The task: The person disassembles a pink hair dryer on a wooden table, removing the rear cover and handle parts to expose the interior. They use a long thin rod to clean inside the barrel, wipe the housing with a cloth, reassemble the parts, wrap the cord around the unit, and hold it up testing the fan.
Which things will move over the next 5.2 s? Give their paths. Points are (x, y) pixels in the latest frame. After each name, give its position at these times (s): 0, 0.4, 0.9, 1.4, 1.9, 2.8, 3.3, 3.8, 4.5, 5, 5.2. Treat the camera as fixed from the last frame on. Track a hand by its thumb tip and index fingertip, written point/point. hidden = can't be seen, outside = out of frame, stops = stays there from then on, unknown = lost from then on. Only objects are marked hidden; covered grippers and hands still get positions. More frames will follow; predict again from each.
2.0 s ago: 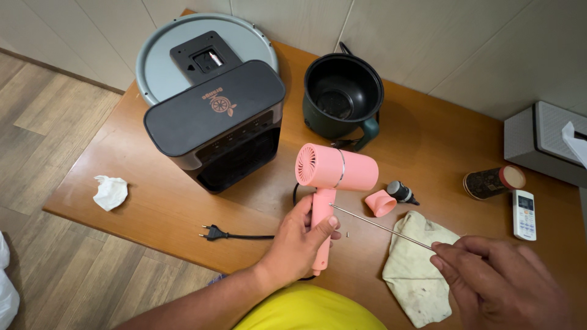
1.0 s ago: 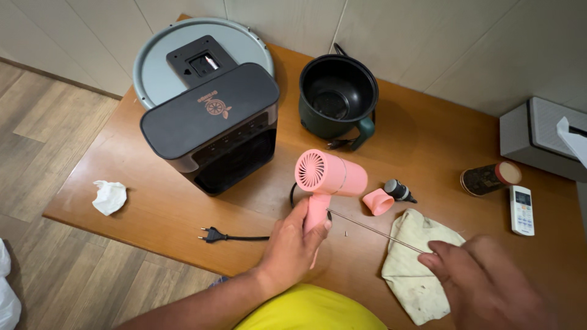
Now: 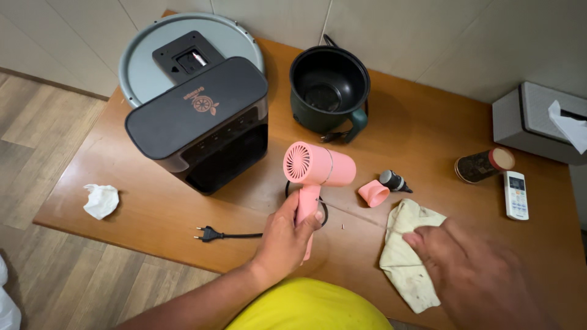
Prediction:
pink hair dryer: (316, 177) (317, 177) (317, 177) (318, 177) (322, 177) (324, 176) (325, 177) (320, 169) (324, 168) (320, 154) (326, 158)
long screwdriver with red handle: (385, 228) (386, 231) (389, 235) (385, 243) (386, 243) (377, 245) (376, 248) (378, 227) (376, 232) (378, 218) (378, 218)
left hand: (319, 214)/(316, 205) (319, 211)/(316, 199) (319, 211)/(315, 194) (318, 212)/(315, 191) (321, 213)/(315, 190) (321, 215)/(314, 185) (322, 215)/(316, 189) (321, 207)/(312, 179) (321, 205)/(317, 180) (322, 193)/(315, 170) (325, 198)/(319, 173)
right hand: (412, 249)/(425, 239) (411, 253)/(425, 241) (403, 263)/(420, 241) (406, 257)/(410, 256) (403, 268)/(405, 249) (399, 268)/(394, 263) (397, 271)/(391, 262) (422, 269)/(398, 229) (408, 275)/(391, 241) (406, 250)/(392, 221) (430, 257)/(408, 222)

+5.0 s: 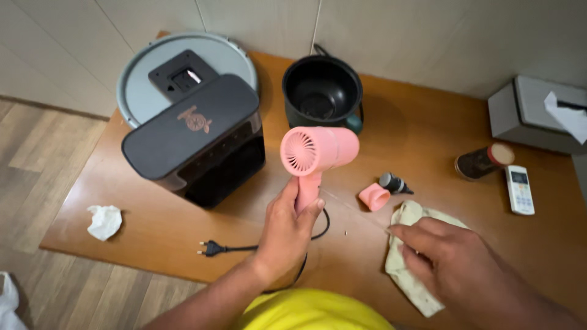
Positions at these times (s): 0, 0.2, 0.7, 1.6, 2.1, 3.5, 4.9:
pink hair dryer: (316, 163) (322, 167) (324, 170) (309, 167) (301, 170) (290, 171) (292, 170)
long screwdriver with red handle: (378, 223) (379, 222) (381, 235) (347, 219) (348, 232) (393, 239) (334, 201)
tiny metal screw: (346, 232) (346, 232) (346, 232) hidden hidden (330, 246) hidden
left hand: (320, 202)/(312, 179) (323, 207)/(316, 182) (321, 210)/(312, 176) (303, 194)/(319, 184) (334, 221)/(322, 190) (326, 212)/(316, 199) (331, 216)/(318, 201)
right hand: (408, 254)/(392, 226) (434, 259)/(409, 225) (398, 252)/(395, 262) (348, 239)/(352, 231) (356, 233)/(355, 233) (388, 253)/(379, 237) (340, 247)/(340, 253)

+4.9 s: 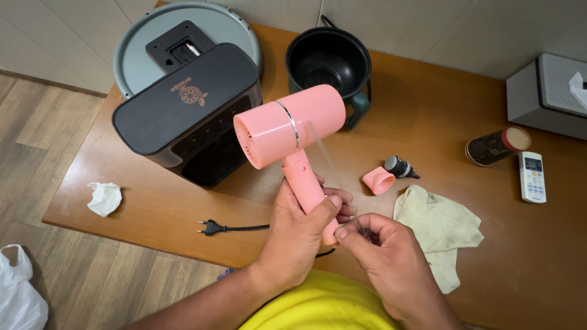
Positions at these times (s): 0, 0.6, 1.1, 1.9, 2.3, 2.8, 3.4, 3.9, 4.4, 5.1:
pink hair dryer: (293, 149) (293, 139) (322, 148) (322, 147) (323, 148) (327, 148) (313, 147) (306, 147) (303, 146) (302, 143)
long screwdriver with red handle: (338, 183) (416, 180) (428, 232) (418, 243) (418, 244) (407, 248) (386, 246) (372, 242) stops
left hand: (333, 198)/(320, 183) (325, 174)/(314, 164) (342, 195)/(334, 177) (343, 195)/(336, 178) (344, 195)/(337, 177) (344, 200)/(337, 176) (332, 193)/(326, 173) (326, 192)/(319, 176) stops
right hand: (341, 230)/(341, 236) (438, 236)/(438, 206) (473, 253)/(468, 241) (463, 262)/(447, 249) (459, 259)/(447, 251) (436, 254)/(429, 239) (422, 256)/(431, 249) (387, 250)/(412, 257) (414, 243)/(428, 248) (406, 254)/(421, 263)

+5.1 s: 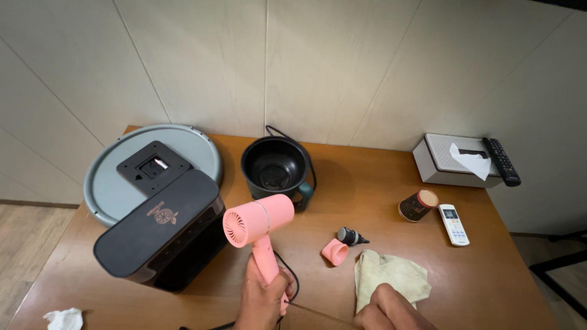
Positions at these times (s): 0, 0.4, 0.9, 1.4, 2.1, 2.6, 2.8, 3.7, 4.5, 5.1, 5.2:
pink hair dryer: (260, 235) (264, 235) (265, 237) (264, 238) (271, 235) (273, 235) (276, 231) (273, 234) (270, 233) (280, 225) (285, 224)
long screwdriver with red handle: (339, 320) (343, 315) (343, 324) (346, 327) outside outside outside outside outside (416, 272) (416, 274)
left hand: (287, 273)/(278, 261) (288, 275)/(279, 259) (287, 276)/(280, 259) (289, 277)/(280, 262) (294, 276)/(285, 258) (293, 278)/(282, 246) (291, 272)/(278, 241) (289, 272)/(275, 240) (284, 272)/(272, 251) (263, 244)/(287, 259) (268, 246)/(292, 255)
right hand: (366, 323)/(380, 328) (366, 311)/(373, 323) outside/(378, 325) outside outside outside outside outside outside (408, 290)/(415, 289) (408, 288)/(415, 285)

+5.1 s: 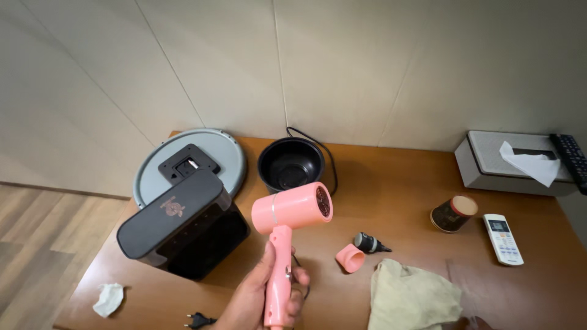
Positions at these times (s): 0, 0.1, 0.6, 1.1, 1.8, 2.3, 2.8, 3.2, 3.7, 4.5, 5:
pink hair dryer: (286, 225) (290, 225) (274, 234) (348, 209) (261, 187) (284, 198) (309, 222) (306, 218) (307, 213) (276, 190) (274, 183)
long screwdriver with red handle: (456, 291) (459, 294) (440, 288) stops
pale yellow cloth: (413, 296) (413, 296) (407, 290) (365, 287) (405, 236) (377, 240) (366, 279) (355, 278) (352, 289) (329, 322) (347, 276)
left hand: (267, 243)/(292, 260) (271, 245)/(297, 257) (256, 265)/(296, 263) (324, 249)/(346, 226) (252, 222)/(283, 205) (280, 220)/(306, 224) (340, 272)/(331, 238) (336, 269)/(324, 235) (332, 267)/(326, 233) (298, 237)/(284, 219) (297, 217)/(282, 203)
right hand: (448, 312)/(459, 312) (448, 310)/(459, 308) (388, 300)/(411, 280) (375, 284)/(345, 250) (358, 246)/(346, 225) (369, 249)/(357, 232) (428, 265)/(408, 252) (389, 281)/(381, 259) (408, 310)/(414, 300) outside (440, 271)/(418, 262)

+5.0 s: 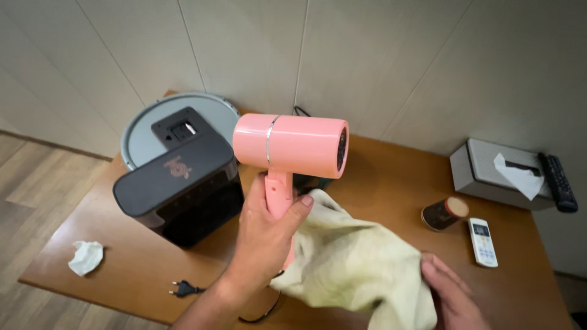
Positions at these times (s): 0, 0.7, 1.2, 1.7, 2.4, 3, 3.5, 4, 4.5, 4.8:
pink hair dryer: (287, 160) (329, 167) (316, 154) (307, 159) (302, 171) (294, 201) (302, 202) (292, 211) (281, 212) (268, 195)
pale yellow cloth: (358, 261) (357, 263) (329, 282) (327, 291) (330, 284) (348, 294) (363, 288) (359, 290) (353, 291) (337, 289)
dark canister with red-rimmed lid: (444, 213) (444, 213) (444, 213) (444, 213) (444, 213) (444, 213) (466, 232) (487, 223) (492, 215) (506, 211)
left hand: (307, 199)/(292, 182) (356, 194)/(352, 178) (314, 196)/(333, 198) (310, 197)/(329, 200) (309, 202)/(321, 206) (300, 216)/(315, 232) (309, 218)/(324, 232) (300, 227)/(315, 240) (290, 228)/(306, 237) (275, 210)/(291, 222)
right hand: (425, 268)/(405, 257) (377, 237)/(356, 226) (349, 253)/(338, 240) (360, 251)/(336, 239) (343, 242)/(341, 242) (432, 219)/(472, 198) (452, 234)/(485, 225) (464, 219)/(494, 216) (486, 209)/(495, 216) (386, 267)/(381, 265)

